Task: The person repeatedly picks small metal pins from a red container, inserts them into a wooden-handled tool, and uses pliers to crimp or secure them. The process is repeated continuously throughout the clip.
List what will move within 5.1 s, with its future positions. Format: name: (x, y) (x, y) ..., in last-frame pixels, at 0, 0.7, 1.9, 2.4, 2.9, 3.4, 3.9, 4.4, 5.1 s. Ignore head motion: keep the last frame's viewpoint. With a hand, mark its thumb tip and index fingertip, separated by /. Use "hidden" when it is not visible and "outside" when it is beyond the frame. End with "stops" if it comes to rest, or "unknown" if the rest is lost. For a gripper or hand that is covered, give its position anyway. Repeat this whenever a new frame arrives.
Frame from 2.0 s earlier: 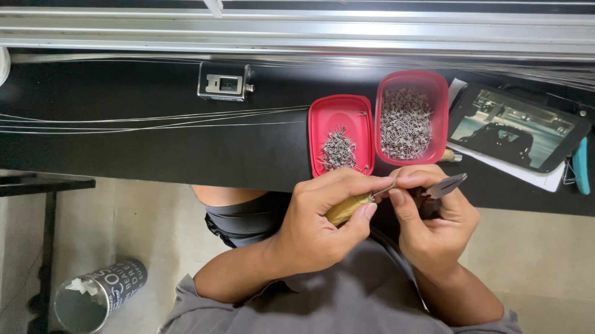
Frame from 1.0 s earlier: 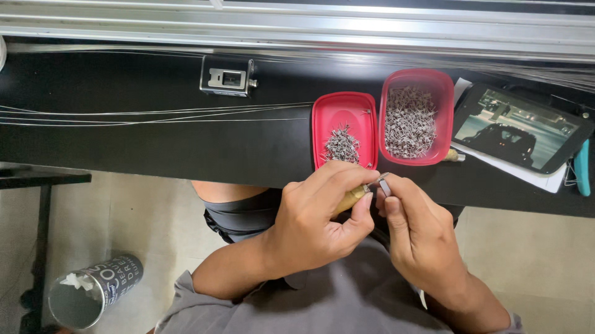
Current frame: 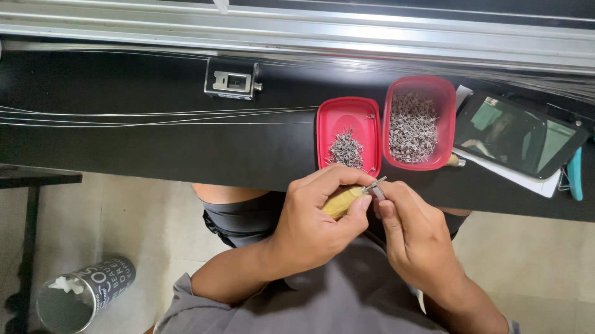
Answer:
wooden-handled tool: (346, 199) (348, 193) (361, 177) (372, 185) (373, 177) (349, 182) (360, 209) (361, 211) (357, 206)
dark-handled pliers: (378, 194) (381, 193) (411, 206) (425, 208) (422, 208) (431, 184) (449, 192) (431, 191) (387, 197)
small metal pin: (373, 186) (375, 186) (386, 175) hidden hidden hidden hidden hidden hidden
small metal pin: hidden hidden hidden hidden hidden (383, 185) (400, 192) (390, 198) (382, 192)
left hand: (363, 197)/(371, 184) (362, 198)/(372, 182) (374, 179)/(383, 168) (365, 194)/(358, 190) (369, 185)/(362, 181) (378, 179)/(376, 181) (384, 210)/(397, 183) (375, 212)/(387, 196) (369, 201)/(385, 186)
right hand: (385, 205)/(373, 196) (391, 202)/(375, 198) (406, 220)/(400, 210) (415, 223)/(412, 216) (407, 224)/(407, 214) (394, 196)/(395, 178) (411, 194)/(414, 189) (390, 199)/(393, 189) (395, 208)/(377, 197)

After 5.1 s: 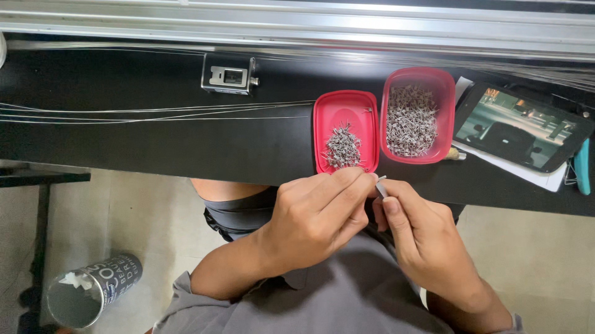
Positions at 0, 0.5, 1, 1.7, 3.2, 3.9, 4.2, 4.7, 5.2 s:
wooden-handled tool: (349, 199) (345, 195) (348, 195) (345, 188) (320, 149) (346, 193) (343, 189) (342, 188) (354, 186)
dark-handled pliers: (382, 191) (375, 192) (377, 190) (390, 187) (408, 174) (431, 172) (423, 164) (394, 180) (383, 181)
small metal pin: hidden hidden hidden hidden (355, 153) (388, 173) (380, 176) (378, 170) (376, 172)
left hand: (361, 193)/(376, 179) (355, 190)/(362, 176) (360, 193)/(367, 179) (357, 189)/(366, 171) (354, 151)/(356, 148) (372, 191)/(385, 176) (367, 194)/(379, 180) (349, 183)/(364, 167) (348, 188)/(366, 170)
right hand: (390, 202)/(373, 192) (382, 204)/(368, 187) (384, 199)/(372, 192) (396, 201)/(376, 195) (374, 186)/(376, 178) (398, 175)/(394, 172) (388, 179)/(389, 166) (397, 192)/(384, 164) (390, 194)/(377, 172)

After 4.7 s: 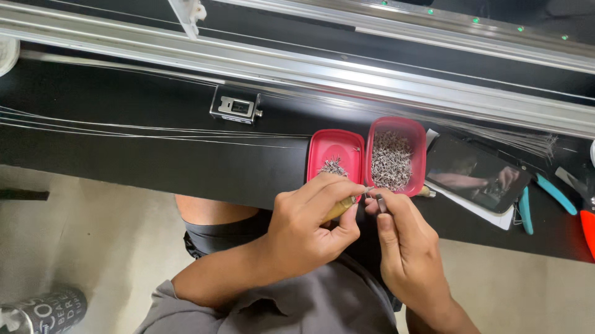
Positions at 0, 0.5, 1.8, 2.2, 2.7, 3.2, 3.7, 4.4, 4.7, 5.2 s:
wooden-handled tool: (342, 206) (352, 206) (337, 220) (340, 214) (350, 201) (360, 209) (340, 183) (341, 205) (345, 213) (346, 216)
dark-handled pliers: (382, 205) (372, 207) (368, 216) (380, 213) (417, 219) (408, 216) (400, 203) (405, 191) (405, 202) (408, 205)
small metal pin: (371, 194) (368, 197) (362, 209) (365, 204) hidden hidden hidden hidden hidden hidden
small metal pin: hidden hidden hidden hidden hidden hidden (363, 175) (374, 195) (376, 204) (374, 208)
left hand: (347, 203)/(362, 188) (346, 208)/(363, 192) (351, 220)/(358, 207) (356, 214)/(364, 201) (346, 205)/(372, 185) (354, 200)/(347, 208) (361, 176)/(359, 173) (367, 204)/(363, 188) (365, 216)/(372, 202) (366, 216)/(377, 205)
right hand: (385, 215)/(374, 192) (378, 218)/(367, 199) (376, 223)/(361, 228) (388, 224)/(372, 218) (427, 229)/(405, 231) (410, 229)/(399, 227) (384, 213)/(381, 215) (383, 191)/(378, 189) (382, 201)/(379, 198) (374, 212)/(376, 203)

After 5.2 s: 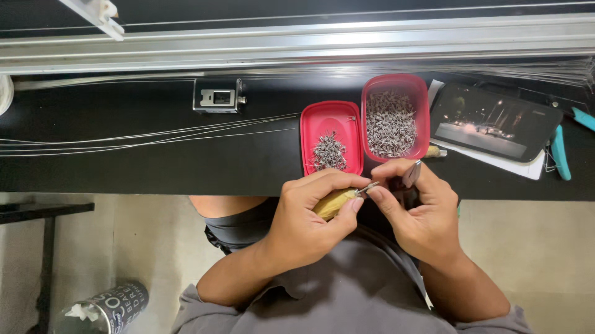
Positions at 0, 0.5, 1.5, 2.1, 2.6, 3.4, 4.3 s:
wooden-handled tool: (337, 201) (331, 204) (330, 202) (334, 203) (332, 195) (351, 177) (312, 162)
dark-handled pliers: (410, 176) (369, 192) (364, 195) (366, 196) (395, 187) (414, 186) (403, 186)
small metal pin: (369, 186) (361, 186) (356, 188) (359, 190) (359, 187) hidden hidden
left hand: (358, 198)/(368, 184) (351, 196)/(355, 184) (346, 197)/(352, 185) (349, 202)/(354, 187) (349, 194)/(355, 179) (331, 174)/(330, 184) (334, 161)/(338, 153)
right hand: (373, 189)/(374, 178) (376, 203)/(367, 186) (370, 206)/(361, 197) (373, 204)/(361, 202) (395, 200)/(379, 200) (418, 196)/(396, 191) (384, 196)/(379, 188)

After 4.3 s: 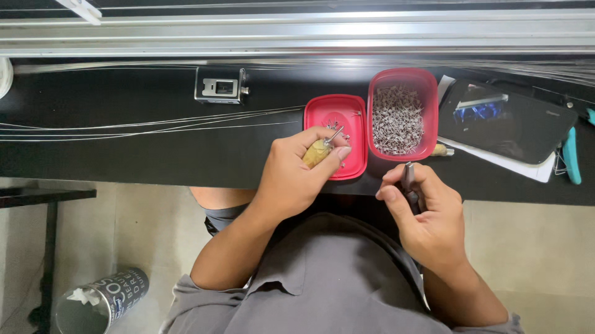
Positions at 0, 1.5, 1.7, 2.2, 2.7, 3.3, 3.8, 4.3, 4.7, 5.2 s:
wooden-handled tool: (318, 151) (339, 199) (341, 196) (339, 193) (333, 190) (330, 194) (337, 194) (331, 192) (335, 196) (358, 139)
dark-handled pliers: (408, 179) (414, 179) (415, 174) (371, 183) (375, 185) (365, 187) (368, 187) (376, 186) (407, 189) (421, 190)
small metal pin: hidden (377, 184) (370, 184) (363, 177) (359, 174) (358, 180) (361, 182) (359, 185) (364, 193) hidden
left hand: (340, 152)/(345, 144) (360, 197)/(375, 183) (360, 193)/(372, 181) (344, 187)/(355, 172) (342, 186)/(350, 170) (347, 189)/(355, 178) (350, 193)/(355, 178) (346, 192)/(352, 177) (350, 200)/(362, 192) (356, 146)/(373, 119)
right hand: (389, 188)/(384, 181) (381, 183)/(383, 182) (376, 185)/(385, 167) (376, 195)/(366, 180) (378, 196)/(365, 191) (369, 199)/(361, 189) (374, 195)/(364, 192) (382, 198)/(368, 201) (364, 200)/(390, 192) (377, 202)/(403, 196)

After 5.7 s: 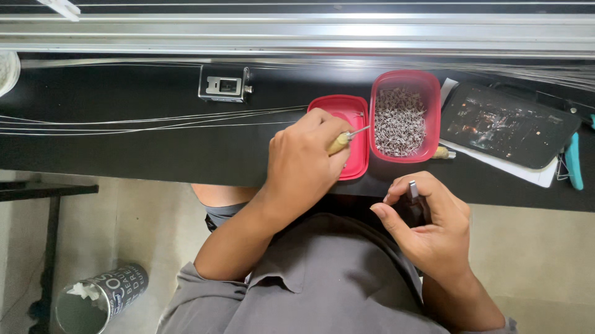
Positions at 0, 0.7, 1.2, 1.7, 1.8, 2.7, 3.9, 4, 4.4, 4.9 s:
wooden-handled tool: (341, 142) (310, 153) (304, 154) (318, 190) (321, 192) (336, 195) (334, 195) (335, 195) (333, 192) (342, 161)
dark-handled pliers: (414, 192) (391, 158) (387, 153) (407, 165) (407, 171) (372, 186) (367, 189) (366, 189) (369, 187) (401, 185)
small metal pin: hidden (347, 150) (348, 158) (366, 166) (366, 175) (363, 180) (360, 185) (360, 185) (361, 183) hidden
left hand: (343, 141)/(339, 139) (336, 146)/(342, 142) (333, 149)/(334, 139) (340, 186)/(352, 169) (343, 190)/(358, 174) (343, 190)/(354, 177) (350, 193)/(356, 180) (349, 194)/(356, 179) (350, 194)/(356, 181) (344, 165)/(372, 127)
right hand: (376, 202)/(396, 202) (363, 162)/(365, 154) (356, 153)/(357, 150) (371, 168)/(378, 164) (366, 174)/(374, 170) (380, 196)/(366, 184) (375, 198)/(365, 199) (374, 198)/(366, 203) (375, 196)/(365, 200) (412, 194)/(390, 195)

